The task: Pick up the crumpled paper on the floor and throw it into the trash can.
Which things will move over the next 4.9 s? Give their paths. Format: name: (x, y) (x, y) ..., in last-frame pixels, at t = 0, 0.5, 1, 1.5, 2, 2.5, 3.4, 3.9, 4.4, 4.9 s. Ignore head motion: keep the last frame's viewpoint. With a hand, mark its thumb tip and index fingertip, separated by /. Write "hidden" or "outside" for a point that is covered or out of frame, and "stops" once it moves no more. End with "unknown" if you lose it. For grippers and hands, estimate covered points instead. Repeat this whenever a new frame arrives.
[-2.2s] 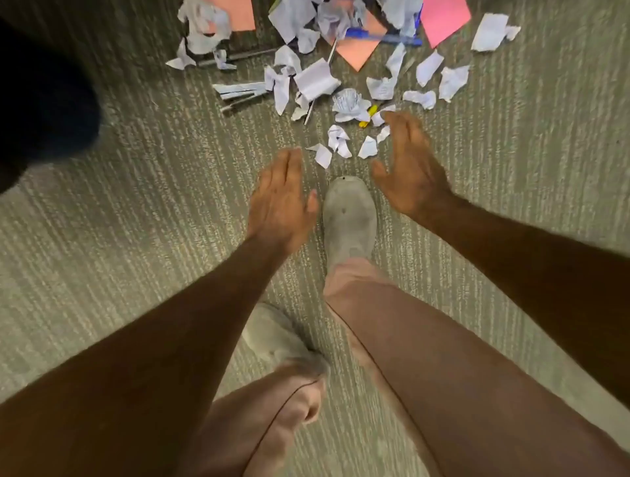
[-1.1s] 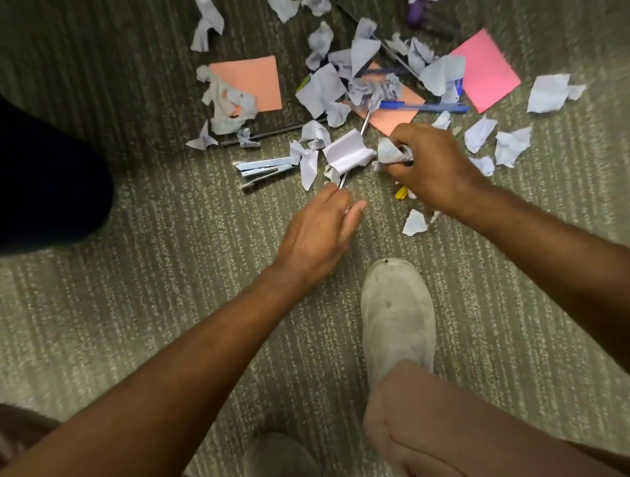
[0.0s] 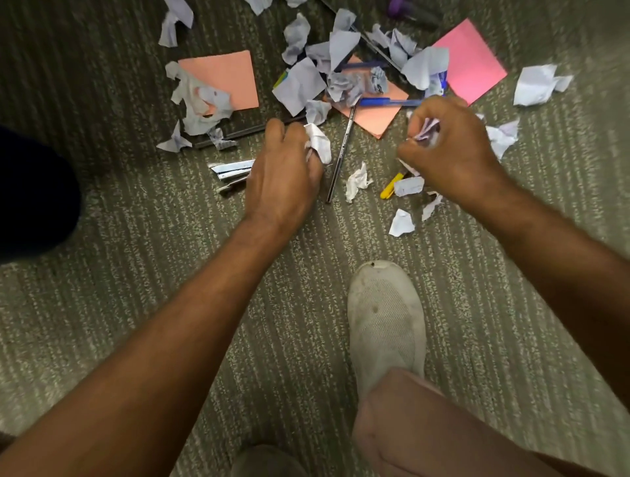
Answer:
bunch of crumpled white paper: (317, 143) (312, 171) (309, 177) (310, 179) (312, 180) (337, 139) (322, 121) (324, 114) (318, 108) (280, 92)
bunch of crumpled white paper: (426, 132) (447, 138) (433, 138) (486, 160) (427, 206) (476, 175) (473, 125) (484, 131) (417, 159) (394, 72)
left hand: (307, 148)/(300, 131) (300, 163)/(318, 156) (358, 185)/(354, 161) (300, 178)/(303, 153) (299, 188)/(302, 167) (333, 147)/(324, 121) (314, 133)/(314, 89) (307, 126)/(312, 83) (317, 111)/(309, 97) (277, 96)/(277, 66)
right hand: (403, 146)/(409, 134) (432, 152)/(426, 130) (415, 155)/(430, 130) (479, 176)/(461, 159) (402, 225)/(417, 188) (471, 187)/(460, 158) (462, 135)/(471, 110) (454, 144)/(453, 129) (399, 172)/(410, 158) (380, 92)/(361, 48)

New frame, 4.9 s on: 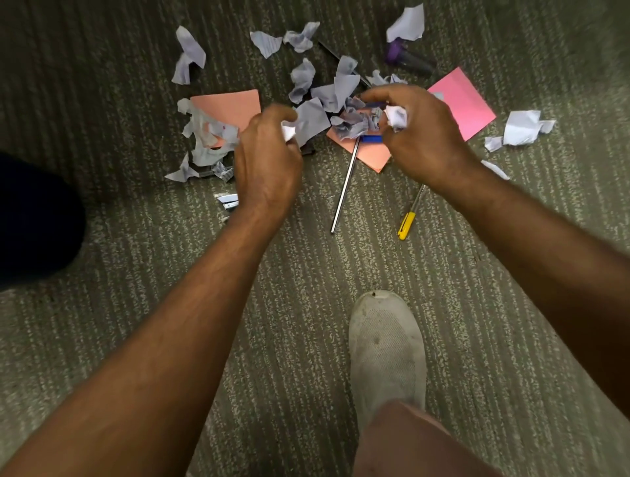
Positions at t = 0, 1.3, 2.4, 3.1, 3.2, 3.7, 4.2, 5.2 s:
bunch of crumpled white paper: (288, 131) (261, 131) (157, 148) (174, 165) (166, 163) (194, 143) (198, 146) (166, 176)
bunch of crumpled white paper: (396, 117) (366, 81) (335, 114) (331, 148) (323, 150) (309, 171) (320, 138) (238, 149)
left hand: (284, 133)/(286, 107) (257, 144)/(259, 102) (162, 155)/(163, 145) (170, 167)/(165, 158) (164, 167)/(155, 152) (201, 140)/(192, 135) (200, 146)/(193, 140) (170, 174)/(161, 159)
right hand: (381, 132)/(364, 94) (345, 100)/(350, 86) (322, 135)/(326, 126) (317, 174)/(322, 157) (307, 174)/(299, 157) (289, 187)/(288, 177) (291, 159)/(298, 155) (219, 165)/(211, 154)

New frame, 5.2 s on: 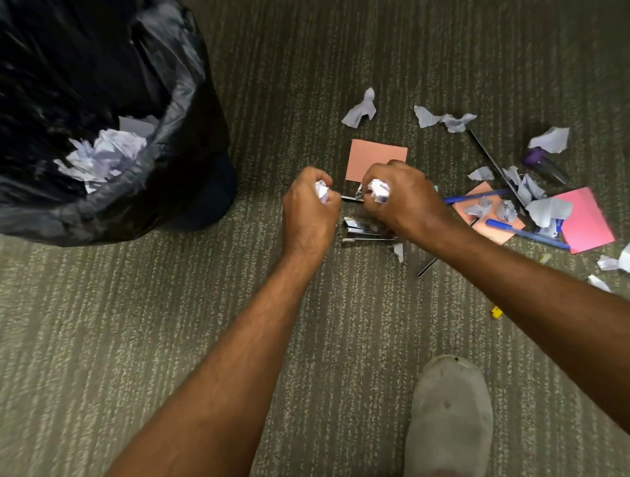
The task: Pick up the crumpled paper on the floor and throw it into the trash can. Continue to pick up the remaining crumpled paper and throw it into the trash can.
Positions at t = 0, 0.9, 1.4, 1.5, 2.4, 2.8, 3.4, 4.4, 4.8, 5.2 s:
bunch of crumpled white paper: (321, 191) outside outside outside hidden hidden hidden hidden hidden hidden
bunch of crumpled white paper: (379, 190) outside (13, 47) (77, 140) hidden hidden hidden hidden hidden hidden
bunch of crumpled white paper scraps: (361, 109) (361, 109) (361, 109) (361, 109) (361, 109) (361, 109) (370, 97) (457, 123) (469, 169) (477, 174)
bunch of crumpled white paper scraps: (398, 252) (398, 252) (398, 252) (398, 252) (398, 252) (397, 258) (497, 220) (527, 218) (538, 218) (574, 204)
left hand: (330, 191)/(329, 179) outside outside outside (385, 187)/(380, 166) (382, 143)/(374, 111) (376, 99)/(375, 93) (457, 132)/(459, 132) (487, 172)/(478, 169) (483, 176)/(479, 169)
right hand: (366, 197)/(365, 188) outside outside outside (417, 190)/(409, 171) (388, 264)/(395, 247) (502, 221)/(487, 216) (595, 208)/(575, 194) (529, 212)/(546, 207) (566, 202)/(566, 194)

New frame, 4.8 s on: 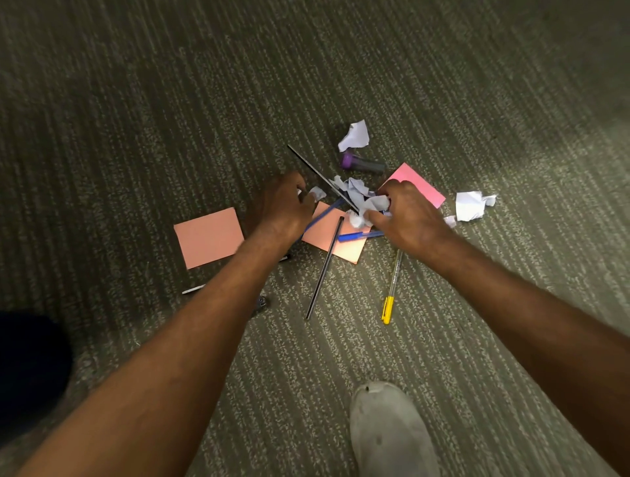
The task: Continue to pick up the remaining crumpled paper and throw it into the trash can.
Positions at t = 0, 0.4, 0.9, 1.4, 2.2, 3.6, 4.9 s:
bunch of crumpled white paper scraps: (301, 194) (311, 195) (311, 184) (353, 133) (326, 177) (356, 222) (416, 221)
bunch of crumpled white paper scraps: (380, 208) (396, 186) (367, 191) (400, 197) (360, 201) (468, 247) (464, 213)
left hand: (314, 193)/(306, 193) (313, 198)/(307, 192) (311, 181)/(312, 187) (354, 134)/(342, 128) (327, 172)/(332, 169) (365, 217)/(358, 214) (433, 218)/(426, 224)
right hand: (366, 213)/(379, 197) (387, 191)/(383, 185) (358, 198)/(361, 186) (401, 204)/(380, 189) (363, 202)/(347, 184) (463, 248)/(474, 234) (468, 217)/(456, 218)

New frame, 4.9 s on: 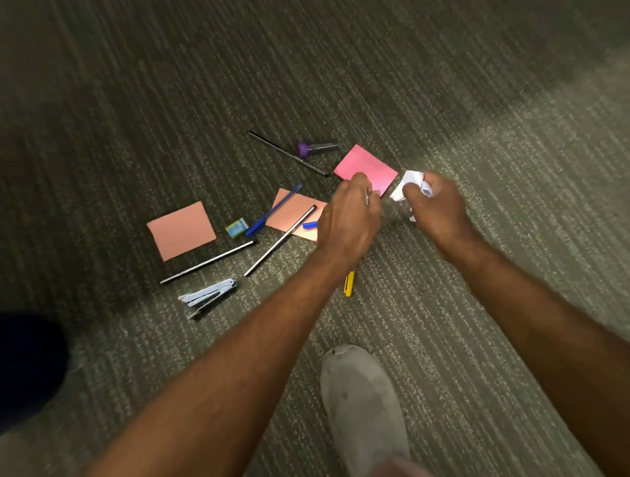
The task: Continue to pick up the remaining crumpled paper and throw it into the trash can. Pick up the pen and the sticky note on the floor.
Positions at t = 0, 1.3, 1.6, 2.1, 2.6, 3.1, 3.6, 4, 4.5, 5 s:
bunch of crumpled white paper scraps: (368, 196) outside outside outside outside hidden hidden hidden hidden hidden
bunch of crumpled white paper scraps: (411, 184) outside outside outside outside hidden hidden hidden hidden hidden
blue ballpoint pen: (312, 225) (312, 225) (312, 225) (312, 225) (312, 225) (312, 225) (323, 224) (321, 228) (348, 276) (276, 237)
blue ballpoint pen: (274, 209) (274, 209) (274, 209) (274, 209) (274, 209) (274, 209) (279, 208) (276, 199) (270, 206) (254, 254)
yellow-capped pen: (350, 278) (350, 278) (350, 278) (350, 278) (350, 278) (350, 278) (350, 278) (350, 278) (353, 264) (258, 225)
left hand: (375, 190)/(369, 196) outside outside outside outside (242, 228)/(242, 214) (257, 220)/(262, 209) (263, 204)/(263, 204) (276, 200)/(278, 201) (248, 215)/(270, 216)
right hand: (408, 185)/(401, 188) outside outside outside outside (330, 202)/(306, 191) (342, 234)/(326, 217) (329, 228)/(323, 222) (359, 275)/(348, 262) (269, 239)/(275, 232)

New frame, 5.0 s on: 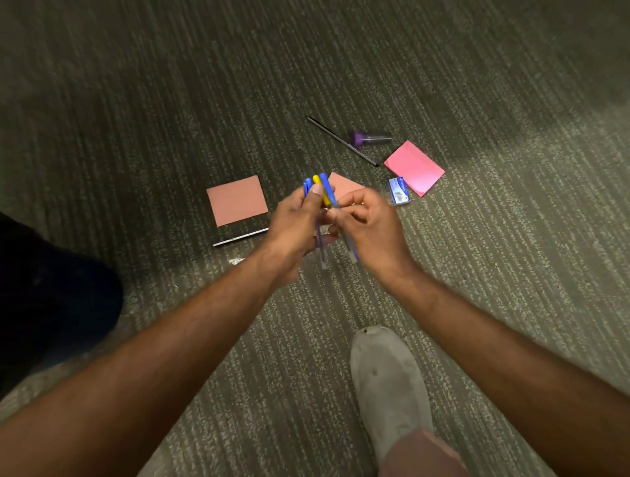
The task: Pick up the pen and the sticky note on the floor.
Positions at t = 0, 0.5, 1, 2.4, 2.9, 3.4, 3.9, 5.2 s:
blue ballpoint pen: (337, 211) (256, 235) (242, 231) (240, 192) (282, 199) (241, 179) (241, 188) (269, 190)
blue ballpoint pen: (316, 224) (254, 237) (237, 229) (238, 195) (278, 203) (236, 183) (241, 196) (265, 194)
yellow-capped pen: (325, 197) (239, 212) (242, 221) (242, 180) (270, 180) (241, 162) (243, 176) (270, 174)
black and silver pencil: (251, 234) (251, 234) (266, 230) (260, 182) (299, 218) (246, 177) (246, 193) (275, 192)
black and silver pencil: (331, 220) (331, 220) (338, 219) (276, 194) (305, 227) (249, 178) (248, 194) (278, 192)
black and silver pencil: (343, 141) (343, 141) (343, 141) (285, 201) (310, 235) (252, 177) (249, 190) (280, 188)
pink sticky note pad: (414, 168) (414, 168) (414, 168) (414, 168) (414, 168) (408, 161) (414, 166) (353, 205)
orange sticky note pad: (237, 201) (237, 201) (237, 201) (237, 201) (237, 201) (237, 201) (251, 201) (310, 199)
left hand: (318, 187)/(335, 191) (249, 215)/(260, 218) (239, 240)/(236, 233) (261, 172)/(262, 186) (299, 184)/(296, 198) (272, 179)/(261, 185) (254, 211)/(235, 176) (297, 198)/(286, 199)
right hand: (331, 212)/(338, 206) (282, 243)/(273, 237) (314, 227)/(303, 225) (274, 195)/(269, 207) (306, 220)/(293, 211) (410, 163)/(409, 150) (408, 178)/(431, 151) (342, 203)/(357, 183)

